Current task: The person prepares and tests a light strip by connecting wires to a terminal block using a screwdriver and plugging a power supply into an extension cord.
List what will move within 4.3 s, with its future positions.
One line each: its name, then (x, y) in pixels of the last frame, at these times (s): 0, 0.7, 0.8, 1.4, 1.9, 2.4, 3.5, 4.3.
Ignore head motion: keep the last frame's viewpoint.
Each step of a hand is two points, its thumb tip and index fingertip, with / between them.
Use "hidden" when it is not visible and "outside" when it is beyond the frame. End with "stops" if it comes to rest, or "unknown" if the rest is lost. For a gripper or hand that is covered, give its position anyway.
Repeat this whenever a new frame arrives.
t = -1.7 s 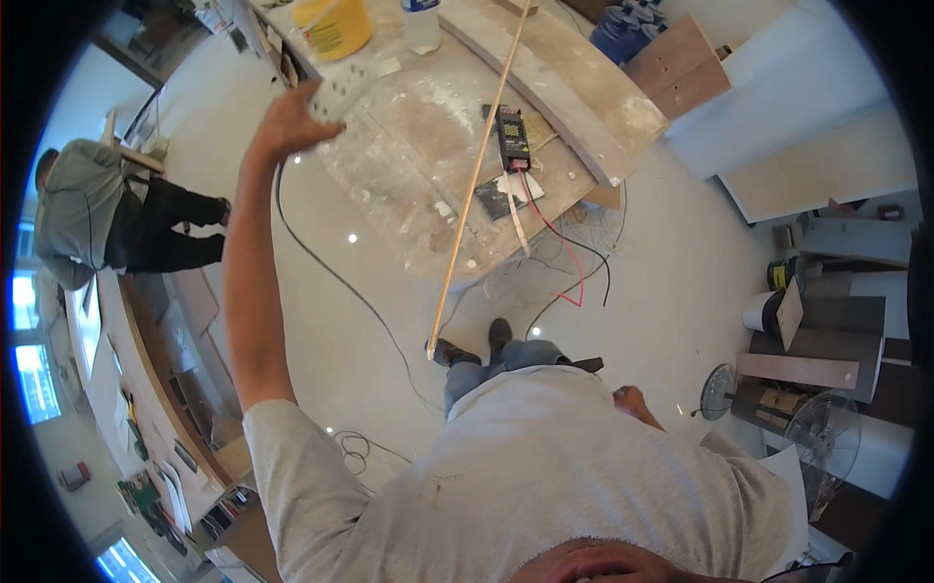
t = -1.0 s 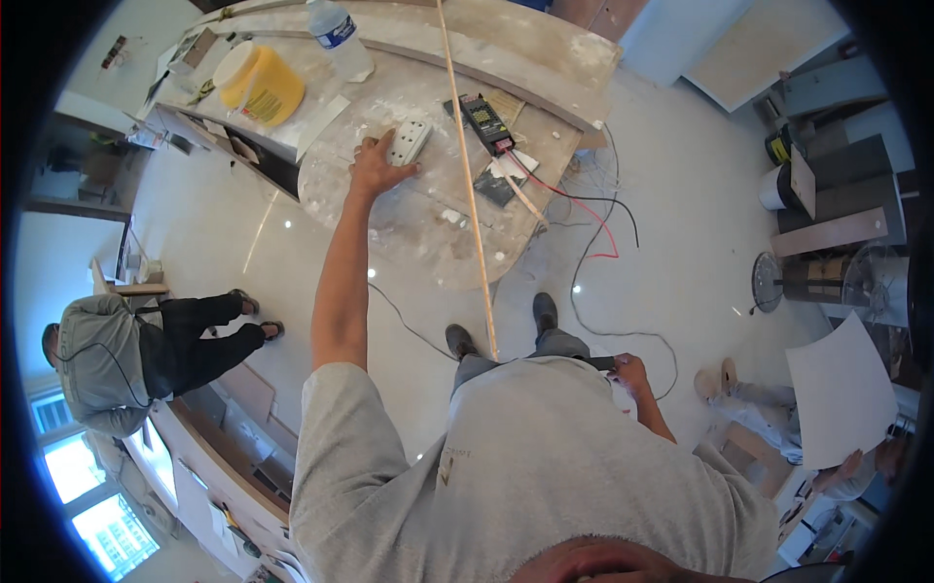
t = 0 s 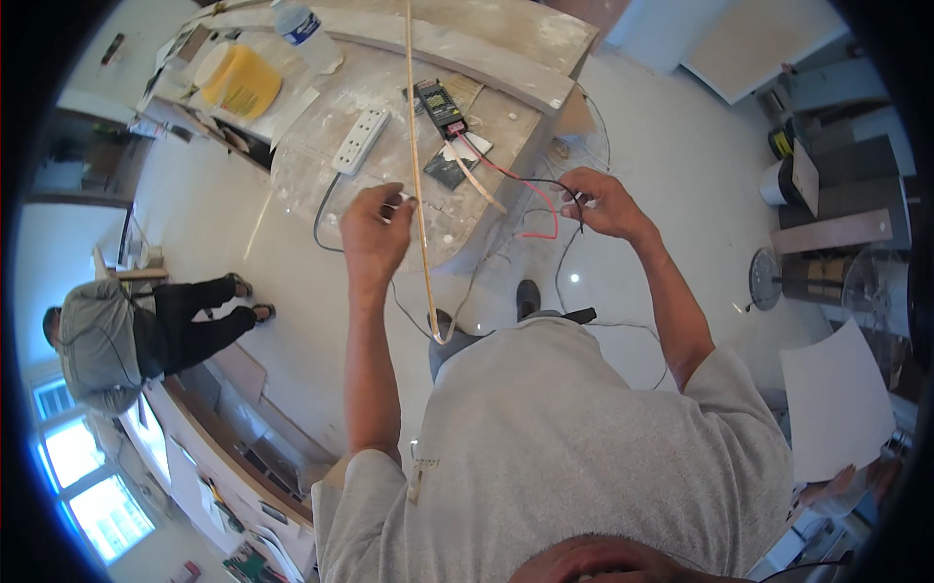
long LED light strip: (416, 157) (416, 157) (416, 157) (416, 157) (416, 157) (385, 138) (324, 116) (292, 103)
black power supply: (441, 108) (441, 108) (441, 108) (447, 103) (434, 107) (427, 111) (432, 110) (420, 106)
red and black wire leads: (540, 189) (524, 195) (530, 182) (514, 110) (490, 95) (475, 146) (493, 201) (443, 186)
left hand: (410, 201)/(402, 184) (466, 163)/(460, 165) (474, 164)/(463, 166) (446, 150)/(436, 139) (381, 126)/(380, 138) (422, 163)/(420, 167) (327, 186)/(324, 180) (288, 181)/(280, 158)
right hand: (571, 208)/(560, 187) (551, 217)/(529, 203) (555, 201)/(537, 190) (527, 99)/(517, 95) (492, 88)/(486, 90) (484, 156)/(475, 152) (510, 231)/(496, 218) (452, 211)/(438, 201)

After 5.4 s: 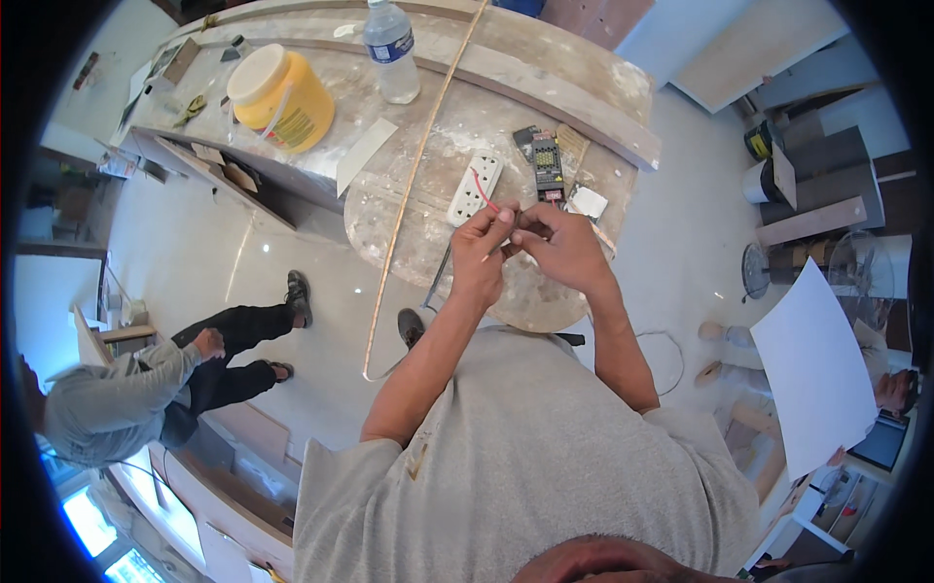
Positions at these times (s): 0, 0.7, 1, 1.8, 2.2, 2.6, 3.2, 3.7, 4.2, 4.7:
red and black wire leads: (509, 223) (510, 244) (499, 228) (501, 229) (498, 232) (503, 236) (505, 238) (529, 228) (545, 222) (525, 233)
left hand: (511, 208)/(516, 199) (456, 218)/(455, 201) (432, 190)/(420, 173) (454, 160)/(451, 160) (454, 167)/(454, 168) (461, 173)/(460, 175) (464, 178)/(463, 181) (494, 178)/(496, 179) (499, 172)/(504, 171) (483, 179)/(484, 182)
right hand: (522, 230)/(527, 223) (520, 166)/(510, 165) (517, 132)/(510, 128) (512, 139)/(514, 133) (512, 150)/(509, 144) (511, 155)/(507, 149) (501, 158)/(499, 152) (516, 152)/(513, 151) (512, 150)/(515, 146) (508, 164)/(506, 161)

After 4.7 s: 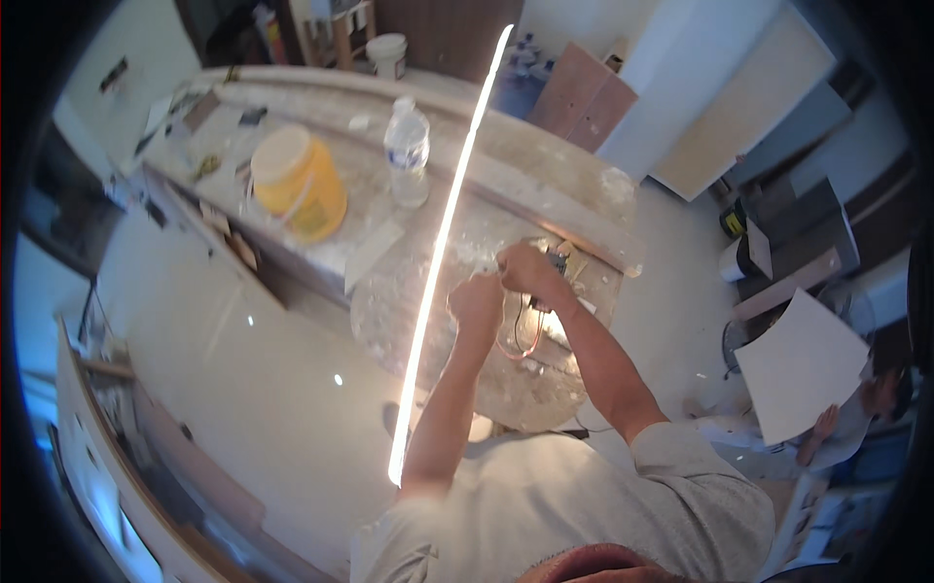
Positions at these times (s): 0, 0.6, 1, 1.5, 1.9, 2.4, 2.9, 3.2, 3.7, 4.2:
red and black wire leads: (520, 338) (516, 339) (515, 341) (515, 341) (519, 337) (540, 321) (544, 319) (545, 318) (527, 327) (523, 333)
left hand: (484, 287)/(484, 289) (483, 282)/(483, 288) (485, 281)/(483, 281) (484, 282)/(483, 281) (490, 281)/(489, 280) (511, 263)/(512, 263) (510, 274)/(509, 268) (514, 270)/(512, 264) (493, 275)/(495, 276) (492, 274)/(494, 275)
right hand: (507, 273)/(505, 269) (506, 272)/(503, 268) (505, 271)/(503, 268) (501, 268)/(500, 265) (506, 267)/(504, 267) (513, 257)/(509, 248) (512, 250)/(515, 245) (515, 244)/(518, 238) (500, 271)/(503, 262) (499, 265)/(501, 261)

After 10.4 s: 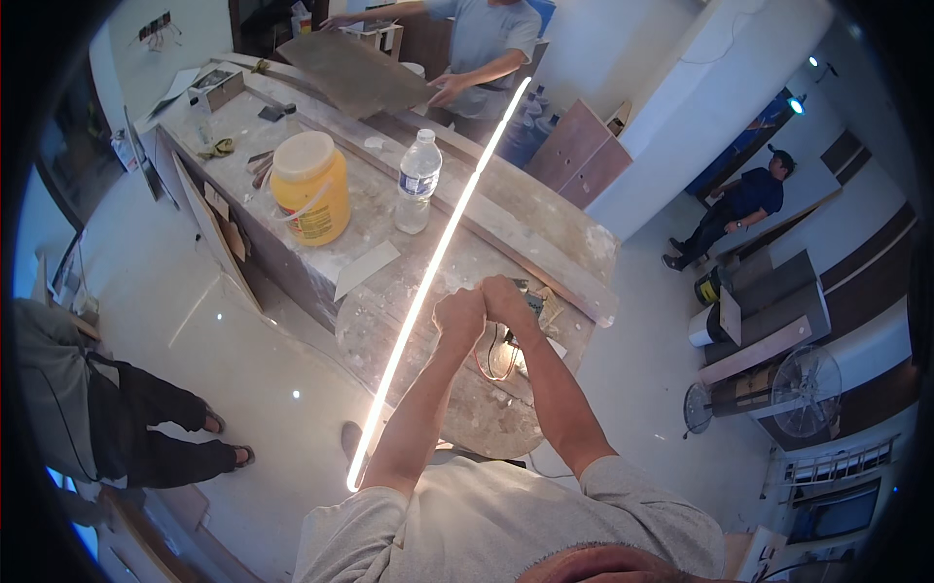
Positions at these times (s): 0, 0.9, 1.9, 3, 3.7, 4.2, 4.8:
left hand: (472, 304)/(473, 305) (470, 304)/(471, 306) (471, 306)/(471, 304) (470, 305)/(470, 304) (471, 306)/(471, 305) (468, 304)/(466, 301) (470, 299)/(458, 290)

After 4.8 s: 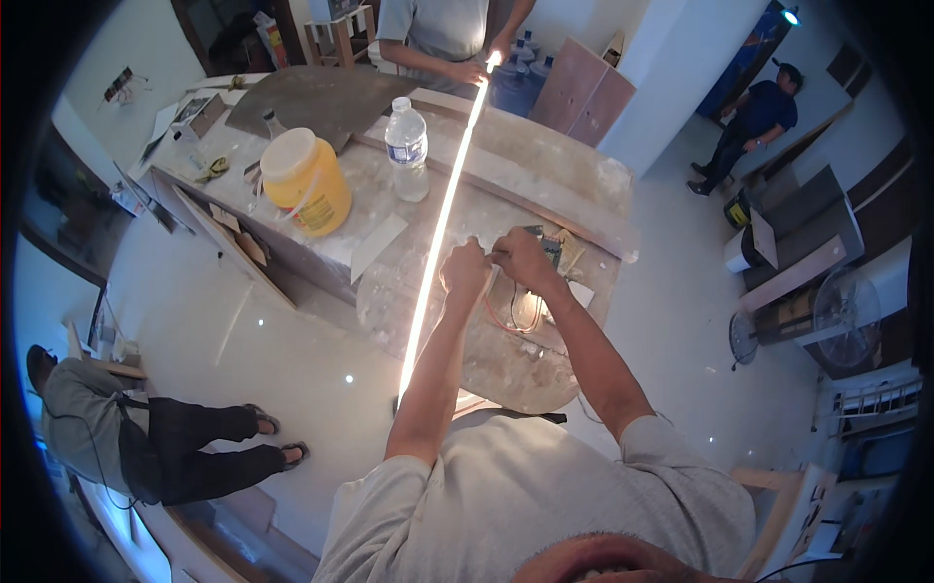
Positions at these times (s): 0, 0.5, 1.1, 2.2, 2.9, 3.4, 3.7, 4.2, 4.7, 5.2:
red and black wire leads: (515, 315) (516, 320) (502, 283) (490, 277) (481, 279) stops
right hand: (496, 255)/(497, 249) (496, 288)/(493, 256) (486, 296)/(489, 265) (482, 299)/(484, 279) (481, 300)/(483, 281) stops

